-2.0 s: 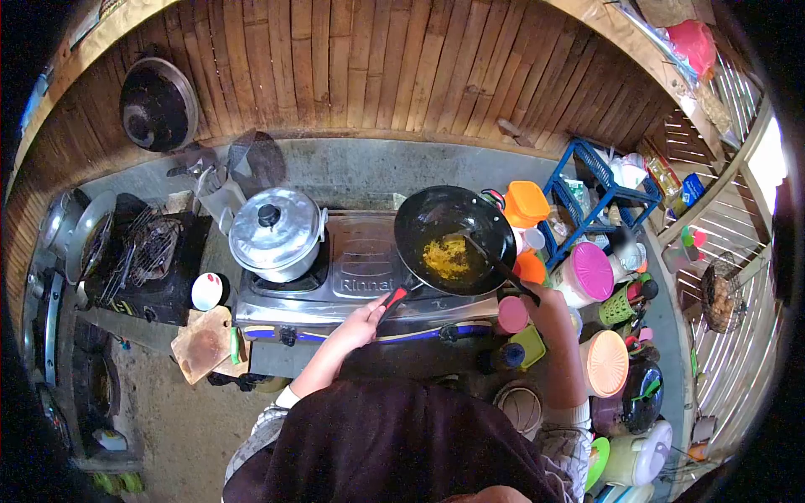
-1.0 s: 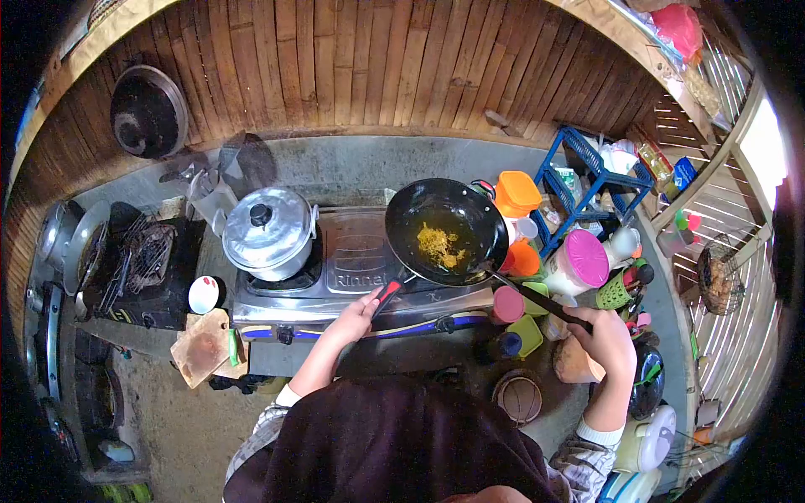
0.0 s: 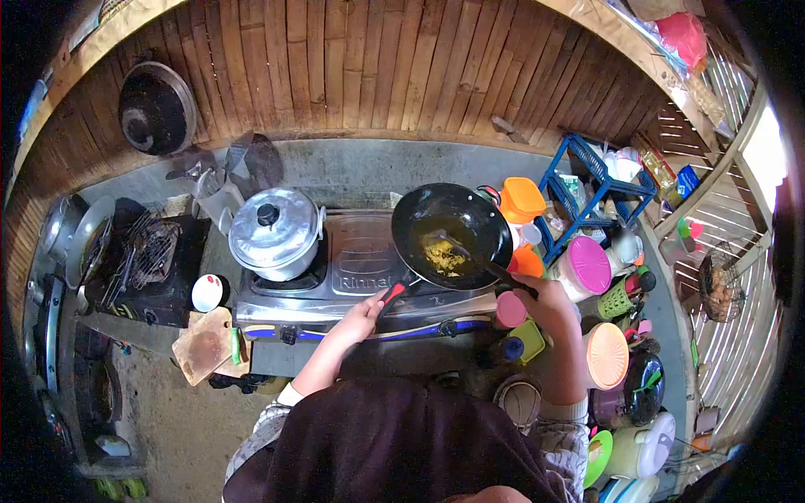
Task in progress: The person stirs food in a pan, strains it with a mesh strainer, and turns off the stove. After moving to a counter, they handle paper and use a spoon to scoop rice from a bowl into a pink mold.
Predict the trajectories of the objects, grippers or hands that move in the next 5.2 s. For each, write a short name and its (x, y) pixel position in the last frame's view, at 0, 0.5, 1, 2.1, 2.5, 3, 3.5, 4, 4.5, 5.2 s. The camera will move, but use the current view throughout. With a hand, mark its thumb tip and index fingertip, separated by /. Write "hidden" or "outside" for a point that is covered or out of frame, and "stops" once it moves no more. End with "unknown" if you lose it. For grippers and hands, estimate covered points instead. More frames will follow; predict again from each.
dark long-handled spatula: (485, 264) (483, 256) (505, 290) (488, 285) (468, 254) (477, 251) (498, 291) (524, 304) (510, 298) (467, 256)
right hand: (519, 291)/(518, 275) (512, 282)/(511, 269) (543, 322)/(542, 306) (521, 314)/(520, 297) (492, 285)/(493, 270) (503, 280)/(505, 266) (536, 323)/(534, 307) (567, 336)/(565, 317) (550, 332)/(549, 315) (487, 292)/(490, 273)

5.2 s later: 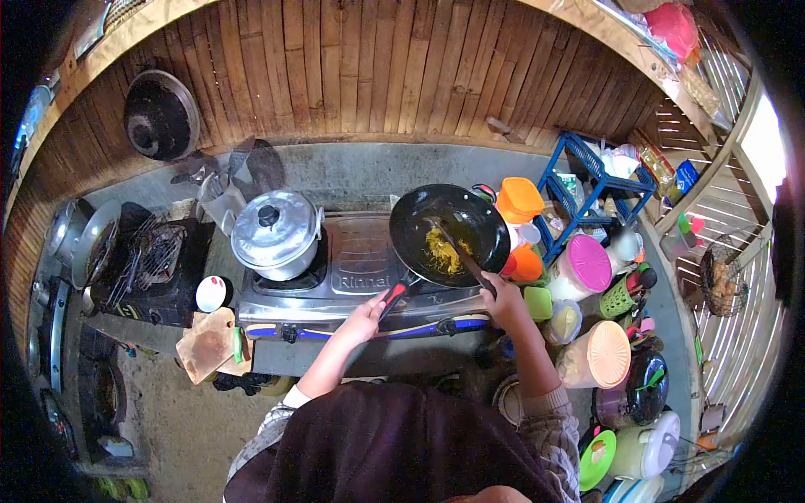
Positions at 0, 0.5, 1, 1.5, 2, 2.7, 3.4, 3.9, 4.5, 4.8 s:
dark long-handled spatula: (462, 254) (485, 268) (515, 296) (519, 300) (510, 295) (470, 266) (489, 263) (519, 289) (524, 296) (522, 296)
right hand: (483, 289)/(485, 270) (513, 305)/(514, 286) (554, 329)/(553, 309) (560, 332)/(560, 313) (552, 331)/(551, 310) (508, 301)/(508, 285) (523, 298)/(521, 280) (561, 318)/(557, 302) (569, 332)/(565, 311) (566, 330)/(563, 310)

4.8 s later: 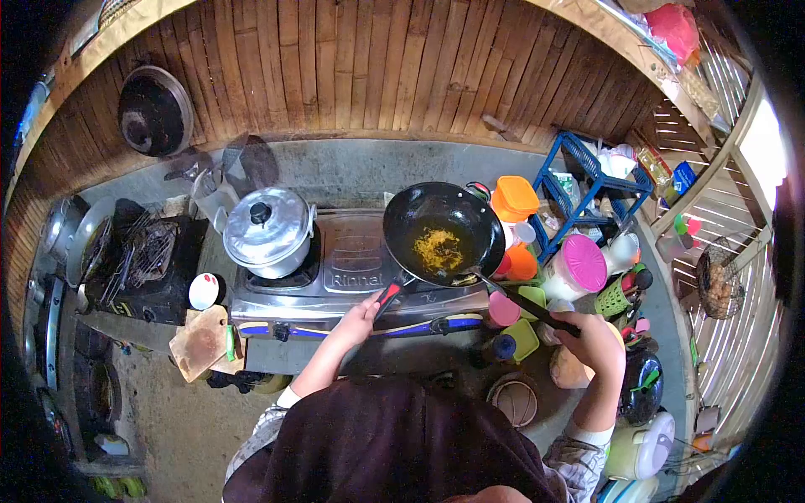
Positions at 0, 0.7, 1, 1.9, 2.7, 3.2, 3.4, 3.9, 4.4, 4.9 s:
dark long-handled spatula: (516, 297) (472, 272) (468, 250) (505, 291) (513, 299) (473, 272) (457, 257) (456, 256) (460, 273) (460, 273)
left hand: (379, 300)/(383, 284) (380, 300)/(384, 288) (379, 301)/(383, 288) (371, 295)/(373, 285) (368, 291)/(366, 286) (368, 292)/(366, 287) (368, 292)/(367, 289) (368, 292)/(368, 290) (373, 289)/(365, 270) (434, 355)/(442, 355)
right hand: (560, 332)/(557, 312) (508, 303)/(505, 284) (495, 279)/(493, 263) (545, 325)/(544, 305) (554, 333)/(554, 314) (508, 302)/(506, 285) (482, 289)/(483, 271) (473, 304)/(480, 278) (492, 302)/(509, 285) (431, 334)/(446, 324)

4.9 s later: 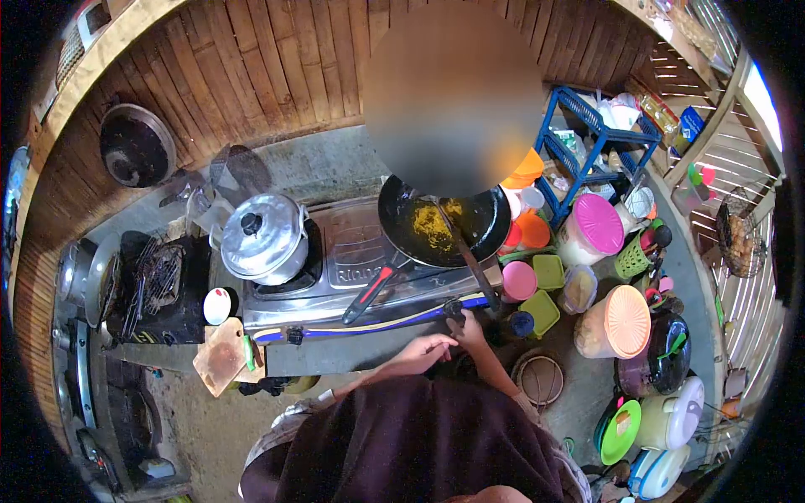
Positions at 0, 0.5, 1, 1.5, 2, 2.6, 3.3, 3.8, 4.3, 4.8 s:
dark long-handled spatula: (467, 254) (467, 254) (467, 254) (467, 254) (467, 254) (467, 254) (467, 254) (467, 254) (454, 249) (417, 238)
metal mesh strainer: (540, 380) (540, 380) (540, 380) (539, 379) (541, 379) (556, 384) (561, 384) (582, 356) (595, 300) (513, 217)
left hand: (446, 343)/(455, 341) (450, 365)/(465, 364) (487, 399)/(492, 407) (496, 434)/(491, 439) (531, 372)/(522, 376) (524, 378)/(525, 380) (531, 373)/(540, 372) (480, 320)/(494, 305) (471, 284)/(471, 290) (424, 257)/(415, 267)
right hand: (445, 317)/(461, 305) (450, 309)/(457, 313) (505, 384)/(508, 380) (514, 438)/(530, 442) (513, 437)/(522, 438) (520, 442)/(531, 436) (524, 439)/(526, 435) (531, 419)/(533, 416) (546, 386)/(548, 378) (549, 310)/(549, 294)

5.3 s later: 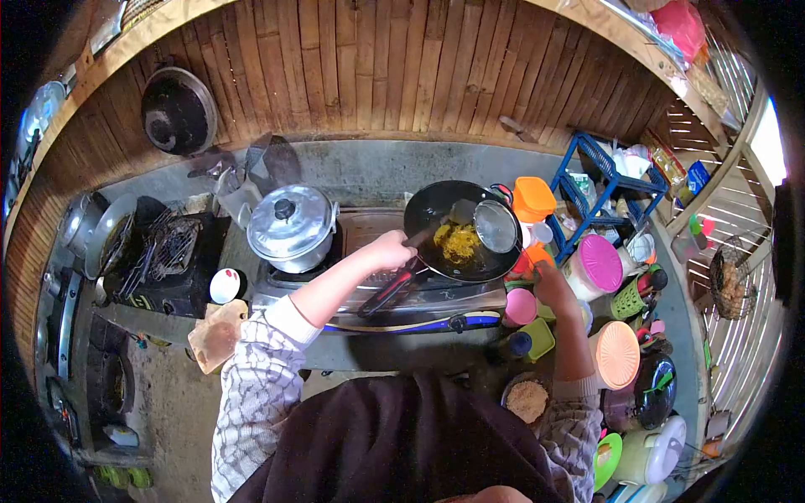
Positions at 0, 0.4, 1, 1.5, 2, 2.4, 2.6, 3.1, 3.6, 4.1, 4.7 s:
dark long-handled spatula: (425, 234) (412, 222) (409, 235) (404, 231) (394, 225) (398, 231) (396, 230) (392, 228) (396, 231) stops
metal mesh strainer: (496, 226) (490, 210) (495, 212) (453, 239) (489, 210) (483, 215) (453, 228) (470, 223) (478, 237) (454, 229) (474, 218)
left hand: (419, 249)/(408, 253) (392, 247)/(384, 237) (388, 260)/(380, 248) (380, 257)/(374, 239) (376, 252)/(372, 232) (374, 259)/(373, 238) (371, 260)/(369, 239) (372, 255)/(369, 234) (371, 262)/(369, 241) stops
right hand: (539, 276)/(536, 267) (536, 250)/(535, 244) (539, 251)/(538, 249) (502, 277)/(505, 281) (523, 257)/(528, 257) (510, 258)/(515, 256) (492, 271)/(495, 272) (517, 269)/(517, 273) (525, 271)/(529, 276) (509, 269)/(511, 277) (506, 264)/(505, 253)

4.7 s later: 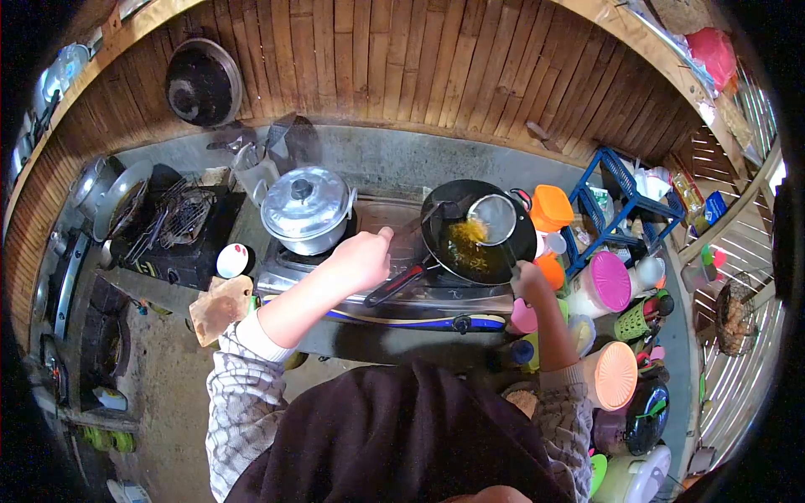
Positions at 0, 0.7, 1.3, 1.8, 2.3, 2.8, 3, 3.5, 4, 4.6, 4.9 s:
metal mesh strainer: (491, 220) (501, 222) (466, 245) (496, 224) (488, 248) (471, 229) (507, 221) (475, 233) (474, 226) (489, 219) (457, 232)
right hand: (517, 270)/(518, 259) (527, 275)/(531, 277) (515, 295)/(514, 291) (536, 279)/(537, 276) (540, 284)/(537, 281) (525, 275)/(523, 275) (545, 276)/(545, 276) (511, 288)/(517, 284) (519, 278)/(518, 283) (516, 271)/(520, 263) (494, 284)/(493, 284)

